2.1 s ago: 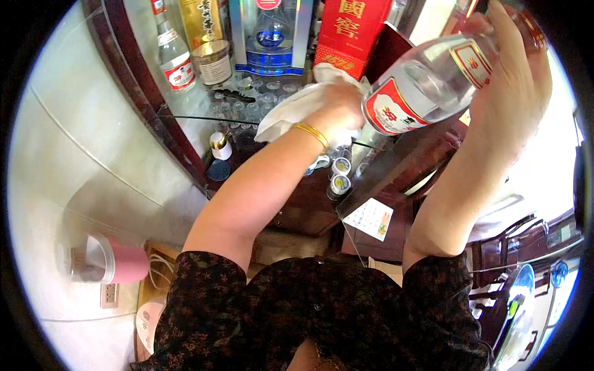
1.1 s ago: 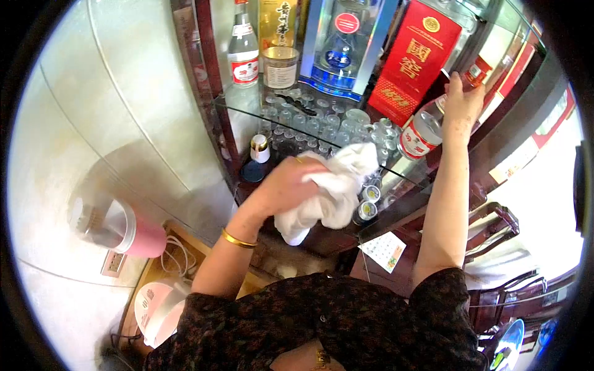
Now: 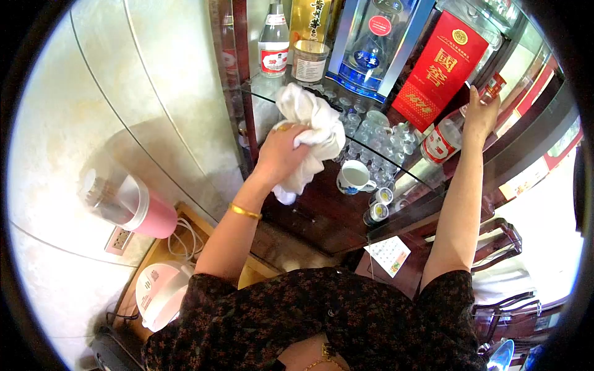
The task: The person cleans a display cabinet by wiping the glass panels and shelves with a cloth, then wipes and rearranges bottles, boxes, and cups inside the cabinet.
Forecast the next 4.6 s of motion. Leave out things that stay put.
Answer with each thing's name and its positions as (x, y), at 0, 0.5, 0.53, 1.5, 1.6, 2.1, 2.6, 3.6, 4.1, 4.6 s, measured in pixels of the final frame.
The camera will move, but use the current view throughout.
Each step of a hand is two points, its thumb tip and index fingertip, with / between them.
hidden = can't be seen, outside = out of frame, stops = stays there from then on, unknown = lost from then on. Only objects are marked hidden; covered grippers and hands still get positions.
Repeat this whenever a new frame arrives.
white cloth: (311, 130) (299, 158) (297, 161) (293, 168) (298, 168) (308, 178) (346, 133) (365, 117) (384, 110) (358, 102)
small round jar with patterned lid: (310, 61) (310, 61) (310, 61) (310, 61) (310, 61) (310, 61) (310, 61) (314, 58) (331, 85) (322, 132)
small black bottle opener: (321, 96) (321, 96) (321, 96) (370, 115) (383, 124) (409, 132) hidden hidden hidden hidden
left hand: (304, 145)/(307, 129) (290, 166)/(293, 150) (289, 167)/(291, 151) (283, 172)/(285, 154) (286, 172)/(288, 154) (294, 169)/(300, 155) (336, 116)/(345, 106) (331, 66)/(297, 46) (342, 103)/(313, 62) (332, 158)/(296, 105)
right hand: (473, 86)/(486, 88) (471, 86)/(484, 90) (470, 85)/(485, 89) (381, 128)/(388, 125) (390, 134)/(397, 130) (414, 139)/(415, 134) (346, 150)/(363, 103) (358, 123)/(368, 104) (378, 110)/(389, 94) (363, 93)/(371, 76)

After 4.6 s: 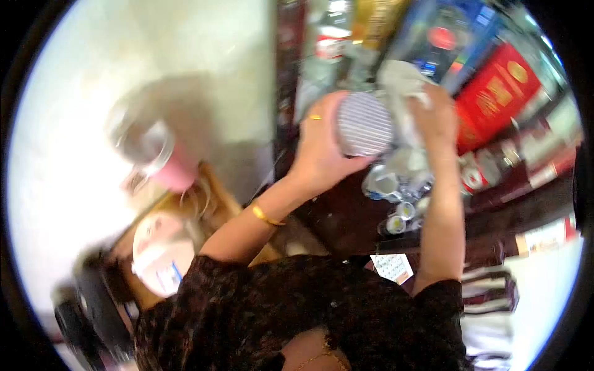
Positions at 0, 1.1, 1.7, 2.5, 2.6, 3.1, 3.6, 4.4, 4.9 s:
white cloth: (405, 107) (401, 107) (397, 110) (394, 98) (395, 100) (394, 110) (393, 110) (385, 111) (333, 70)
clear liquor bottle with red cap and label: (332, 32) (332, 32) (332, 32) (332, 32) (332, 32) (332, 32) (338, 17) (335, 44) (302, 169)
small round jar with patterned lid: (362, 125) (117, 299) (150, 304) stops
left hand: (366, 154)/(343, 91) (122, 292)/(108, 310) (155, 297)/(143, 312) (138, 286)/(106, 297) (186, 254)/(142, 253) (319, 60)/(299, 29) (351, 2)/outside (352, 7)/(338, 2) (316, 154)/(309, 143)
right hand: (411, 99)/(422, 85) (404, 109)/(414, 95) (393, 117)/(403, 101) (394, 113)/(407, 98) (396, 113)/(408, 100) (395, 123)/(404, 106) (394, 122)/(402, 104) (379, 114)/(386, 94) (323, 67)/(318, 51)

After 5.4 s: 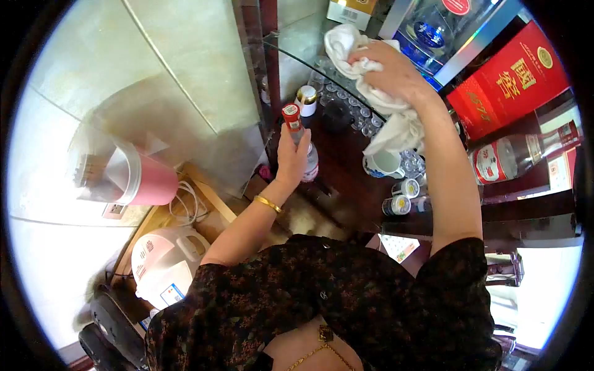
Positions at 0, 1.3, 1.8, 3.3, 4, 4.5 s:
white cloth: (376, 79) (406, 94) (408, 97) (409, 95) (396, 58) (324, 41)
clear liquor bottle with red cap and label: (303, 148) (332, 125) (331, 132) stops
gold Moutai liquor box: (353, 11) (353, 11) (353, 11) outside (316, 105) (285, 155)
left hand: (308, 130)/(299, 124) (342, 122)/(335, 114) (324, 127)/(311, 114) outside (315, 165)/(258, 79) (294, 210)/(243, 142)
right hand: (369, 80)/(353, 63) (410, 109)/(400, 88) (408, 111)/(398, 88) (408, 105)/(404, 83) (399, 51)/(379, 12) (312, 53)/(320, 28)

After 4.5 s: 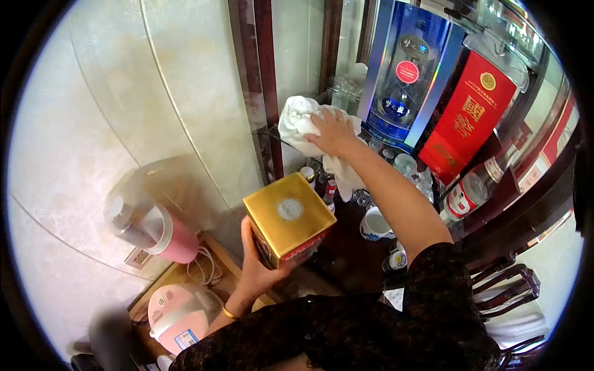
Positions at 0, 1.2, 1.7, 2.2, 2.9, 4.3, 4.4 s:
white cloth: (314, 130) (312, 113) (304, 105) (319, 51) (310, 113) (376, 178) (382, 180)
gold Moutai liquor box: (289, 223) (291, 218) (293, 222) (284, 223) (274, 226) (304, 119) (310, 109)
left hand: (296, 260)/(257, 212) (296, 251)/(260, 209) (295, 257)/(261, 213) (294, 261)/(249, 218) (287, 268)/(229, 221) (324, 142)/(267, 100) (329, 129)/(276, 90)
right hand: (305, 141)/(309, 118) (304, 110)/(314, 100) (305, 81)/(309, 70) (289, 61)/(294, 48) (311, 116)/(309, 101) (389, 185)/(384, 165) (395, 189)/(391, 168)

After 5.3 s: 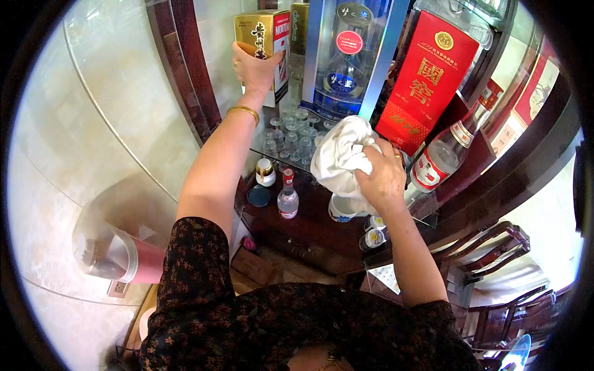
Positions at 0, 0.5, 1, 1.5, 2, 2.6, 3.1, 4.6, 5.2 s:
white cloth: (345, 158) (345, 158) (347, 159) (346, 156) (347, 17) (327, 33) (337, 97) (340, 144) (307, 94)
left hand: (281, 53)/(239, 41) (283, 55)/(237, 40) (280, 84)/(241, 63) (302, 84)/(262, 56) (300, 91)/(301, 87) (289, 85)/(304, 90) (290, 82)/(299, 96) (296, 84)/(301, 94) (286, 76)/(302, 61)
right hand: (363, 169)/(364, 149) (361, 171)/(364, 150) (361, 171)/(364, 149) (363, 166)/(367, 145) (349, 24)/outside (335, 20)/outside (345, 105)/(332, 92) (334, 150)/(339, 125) (359, 146)/(395, 83)

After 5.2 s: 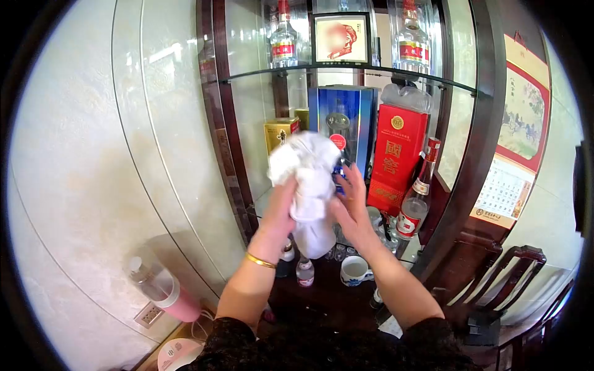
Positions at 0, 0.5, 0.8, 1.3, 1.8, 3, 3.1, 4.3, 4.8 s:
white cloth: (306, 181) (240, 53) (248, 67) (300, 64) (413, 70) (404, 68) (420, 75) (240, 66) (256, 90)
left hand: (295, 171)/(303, 162) (268, 49)/(246, 44) (273, 65)/(251, 62) (332, 55)/(310, 48) (443, 70)/(422, 53) (410, 75)/(404, 66) (429, 92)/(427, 74) (244, 77)/(246, 55) (235, 77)/(247, 66)
right hand: (331, 203)/(352, 166) (330, 253)/(332, 237) stops

